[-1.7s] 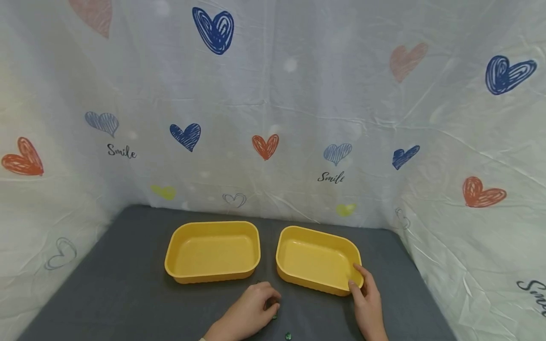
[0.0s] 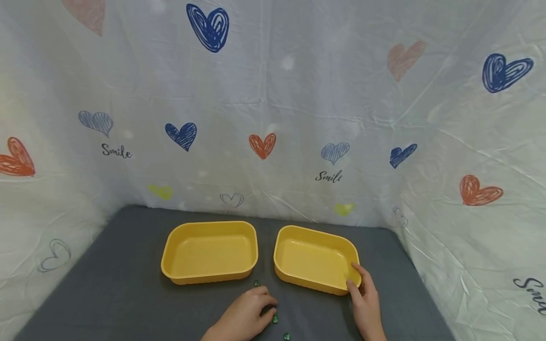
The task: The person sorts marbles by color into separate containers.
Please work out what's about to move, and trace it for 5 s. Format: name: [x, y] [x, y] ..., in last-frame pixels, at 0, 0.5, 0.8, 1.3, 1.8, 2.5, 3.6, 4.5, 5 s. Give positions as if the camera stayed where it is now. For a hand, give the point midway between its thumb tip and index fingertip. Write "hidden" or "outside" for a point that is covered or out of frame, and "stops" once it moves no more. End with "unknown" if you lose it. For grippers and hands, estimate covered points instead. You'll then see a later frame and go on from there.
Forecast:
dark blue marble: [276, 307] [277, 301] [280, 298] [288, 286] [294, 273] [299, 260] hidden hidden hidden
left hand: [277, 314] [278, 307] [281, 302] [289, 289] [294, 277] [298, 263] [297, 257] [291, 260] [259, 276]

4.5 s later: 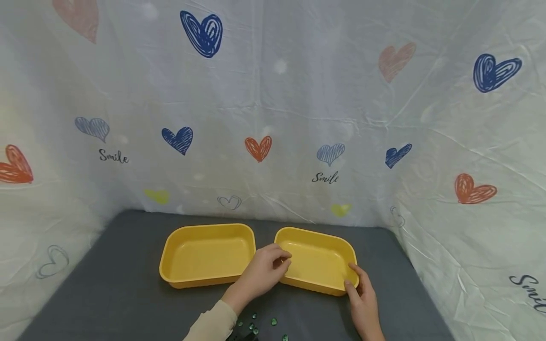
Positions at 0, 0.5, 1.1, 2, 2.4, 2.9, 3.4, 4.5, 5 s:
green glass marble: hidden [257, 290] [257, 290] [257, 290] [257, 290] [257, 290] [256, 292] [254, 291] [246, 283]
left hand: [289, 261] [257, 277] [179, 280] [169, 275] [172, 275] [173, 280] stops
right hand: [346, 271] [347, 268] [349, 266] [252, 292] [251, 296] [251, 293] [251, 296] [251, 293] [244, 283]

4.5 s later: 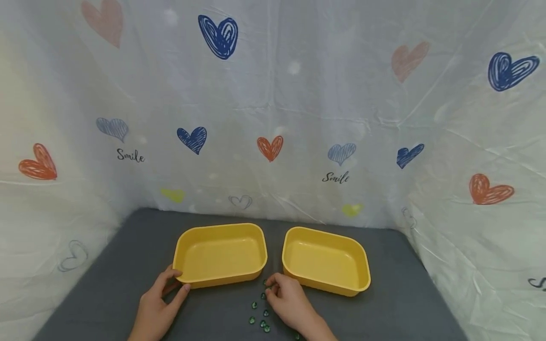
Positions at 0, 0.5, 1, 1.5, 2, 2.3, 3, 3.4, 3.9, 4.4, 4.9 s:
green glass marble: [267, 288] [261, 278] [249, 254] [240, 237] [237, 238] [239, 238] [220, 246] stops
right hand: [262, 291] [256, 281] [244, 258] [236, 242] [233, 243] [233, 245] [234, 244] [236, 245] [238, 254] [253, 270] [260, 279]

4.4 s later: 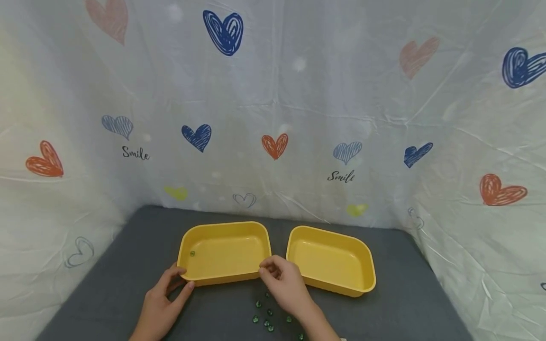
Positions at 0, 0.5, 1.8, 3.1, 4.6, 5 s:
green glass marble: hidden hidden [269, 284] [267, 284] [246, 252] [241, 244]
right hand: [257, 269] [264, 278] [264, 288] [263, 286] [241, 255] [238, 247]

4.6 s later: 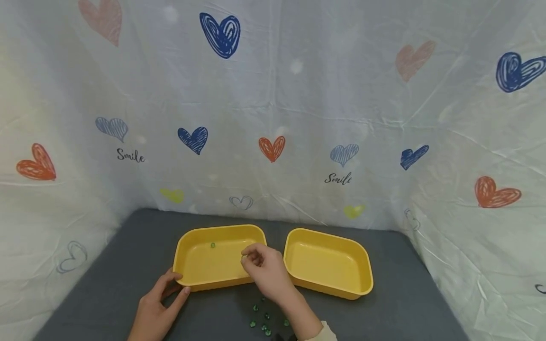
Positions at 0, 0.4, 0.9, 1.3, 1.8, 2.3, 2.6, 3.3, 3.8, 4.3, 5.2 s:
green glass marble: [243, 257] [239, 249] [237, 249] [194, 278] stops
right hand: [238, 259] [235, 250] [233, 251] [232, 253] [232, 254] [232, 254] [233, 257] [242, 270] [251, 280] [255, 286] [256, 300]

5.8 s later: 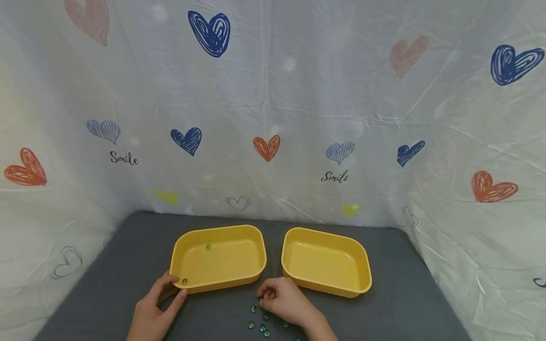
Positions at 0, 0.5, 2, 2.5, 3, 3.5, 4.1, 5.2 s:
green glass marble: [259, 298] [260, 298] [242, 263] [241, 256] [243, 254] hidden hidden [237, 279]
right hand: [255, 303] [256, 303] [238, 266] [237, 258] [239, 257] [240, 257] [238, 260] [246, 290]

